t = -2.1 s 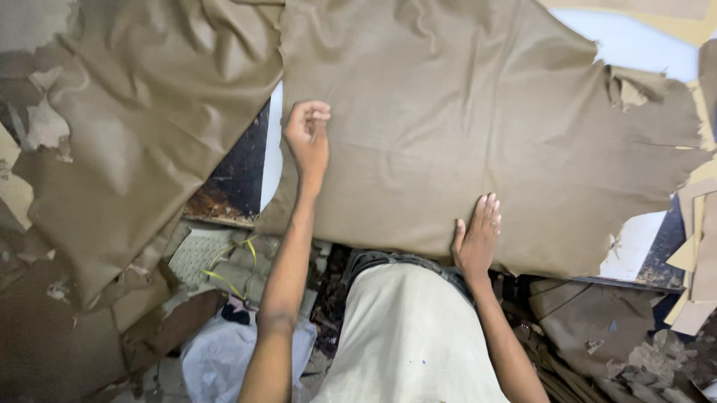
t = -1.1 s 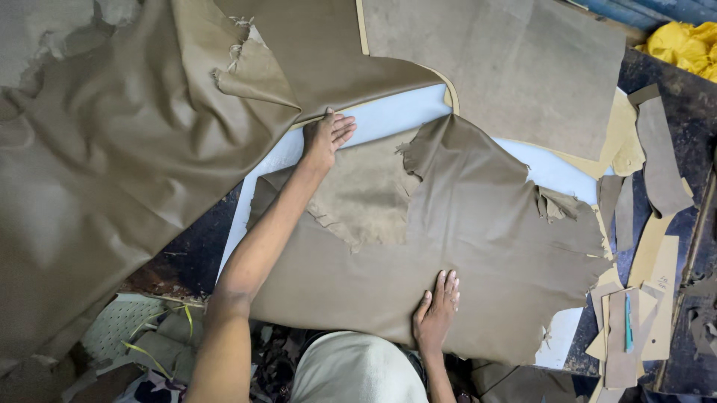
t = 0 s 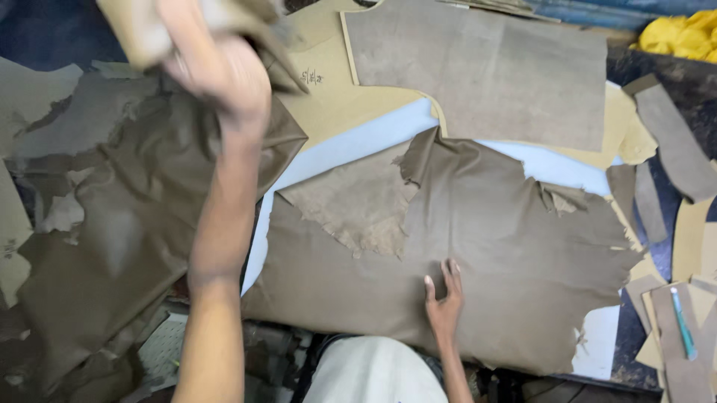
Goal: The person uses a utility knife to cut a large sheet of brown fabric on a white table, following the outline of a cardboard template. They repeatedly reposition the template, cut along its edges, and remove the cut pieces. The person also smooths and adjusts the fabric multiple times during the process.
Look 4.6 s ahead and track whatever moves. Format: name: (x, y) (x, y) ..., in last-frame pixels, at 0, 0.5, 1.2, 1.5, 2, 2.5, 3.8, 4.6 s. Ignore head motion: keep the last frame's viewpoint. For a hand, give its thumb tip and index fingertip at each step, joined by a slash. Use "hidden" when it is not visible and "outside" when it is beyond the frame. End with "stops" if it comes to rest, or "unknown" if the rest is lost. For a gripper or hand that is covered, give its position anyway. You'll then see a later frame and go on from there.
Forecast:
large olive-brown leather hide: (202, 28) outside (393, 263) (396, 288) (403, 305) (389, 306) (383, 265) (379, 260)
left hand: (236, 128)/(234, 74) outside/(267, 380) (263, 309)/(267, 330) (271, 330)/(254, 325) (356, 297)/(354, 267) (291, 245)/(266, 220) (292, 239)/(293, 218) (251, 286)/(244, 276)
right hand: (426, 276)/(443, 257) (324, 363)/(313, 337) (537, 321)/(537, 325) (524, 369)/(517, 341) (385, 315)/(397, 286) (501, 322)/(510, 318) (518, 296)/(522, 279) (526, 295)/(540, 296)

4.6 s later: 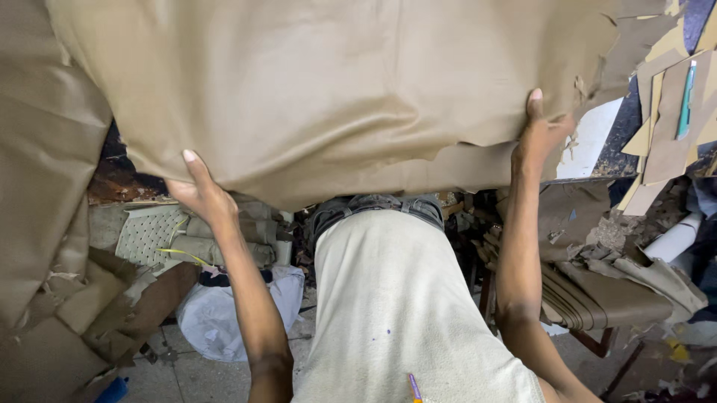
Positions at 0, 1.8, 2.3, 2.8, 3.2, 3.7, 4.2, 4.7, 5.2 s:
large olive-brown leather hide: (347, 84) (350, 115) (350, 115) (350, 115) (350, 115) (353, 127) (369, 131) (368, 142) (345, 126)
left hand: (190, 155)/(177, 145) (292, 110)/(267, 73) (209, 76)/(174, 47) (210, 90)/(187, 70) (243, 190)/(211, 176) (229, 195)/(192, 208) (240, 204)/(234, 202) (274, 229)/(267, 230) (420, 226)/(442, 204)
right hand: (535, 91)/(549, 89) (354, 103)/(344, 65) unknown

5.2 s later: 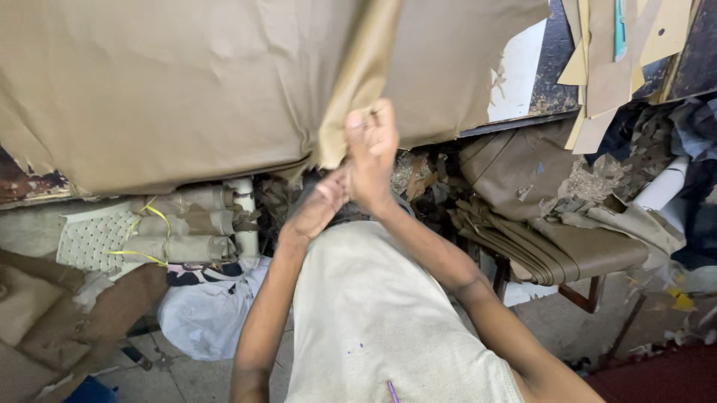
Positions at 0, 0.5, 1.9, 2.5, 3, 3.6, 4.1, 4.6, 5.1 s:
large olive-brown leather hide: (213, 84) hidden (211, 211) (214, 261) (216, 265) (228, 16) (278, 30) (299, 57) (312, 79)
right hand: (358, 118)/(359, 120) (469, 97)/(479, 91) unknown

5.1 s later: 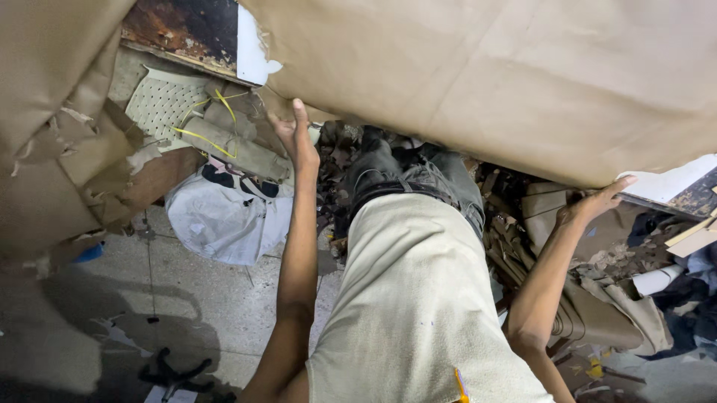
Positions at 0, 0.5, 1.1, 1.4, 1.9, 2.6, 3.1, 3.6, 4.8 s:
large olive-brown leather hide: (482, 73) (464, 118) (436, 156) (445, 154) (453, 151) (464, 104) (432, 61) (400, 46) outside
left hand: (300, 102)/(284, 94) (316, 150)/(322, 141) (305, 161)/(310, 148) (300, 160)/(308, 151) (314, 161)/(317, 146) (348, 134)/(341, 119) (348, 128)/(338, 115) (352, 135)/(343, 126) (402, 137)/(434, 112)
right hand: (642, 172)/(626, 175) (559, 206)/(551, 193) (568, 222)/(554, 209) (565, 218)/(555, 204) (570, 215)/(558, 207) (576, 223)/(575, 214) (527, 119)/(578, 127) (525, 48)/(573, 54) (460, 145)/(466, 119)

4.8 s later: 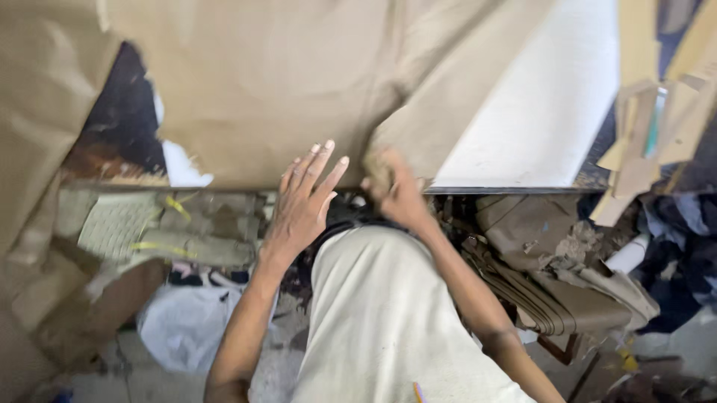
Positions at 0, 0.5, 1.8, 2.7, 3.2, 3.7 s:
large olive-brown leather hide: (319, 84) (377, 124) (386, 68) (389, 84) (393, 90) (384, 104)
left hand: (324, 194)/(341, 168) (389, 180)/(409, 171) (248, 132)/(215, 105) (159, 122)/(159, 126) (179, 142)/(167, 133) (188, 174)/(184, 180)
right hand: (380, 188)/(376, 166) (536, 280)/(544, 268) (536, 113)/(560, 105) (547, 170)/(558, 175) (549, 130)/(556, 137) (564, 113)/(562, 131)

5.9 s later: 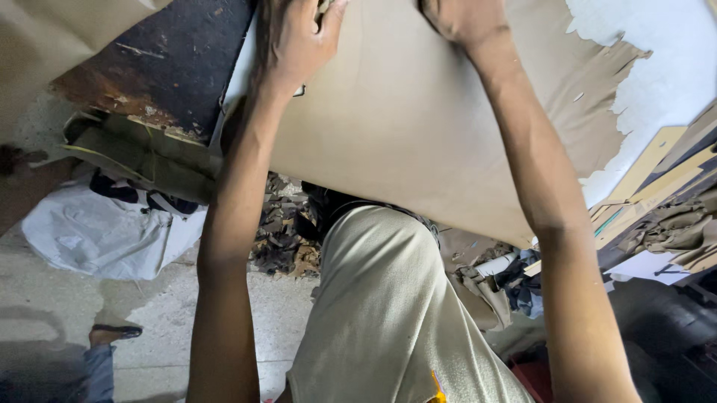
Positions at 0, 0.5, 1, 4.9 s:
large olive-brown leather hide: (414, 118) (430, 126) (446, 136) (446, 136)

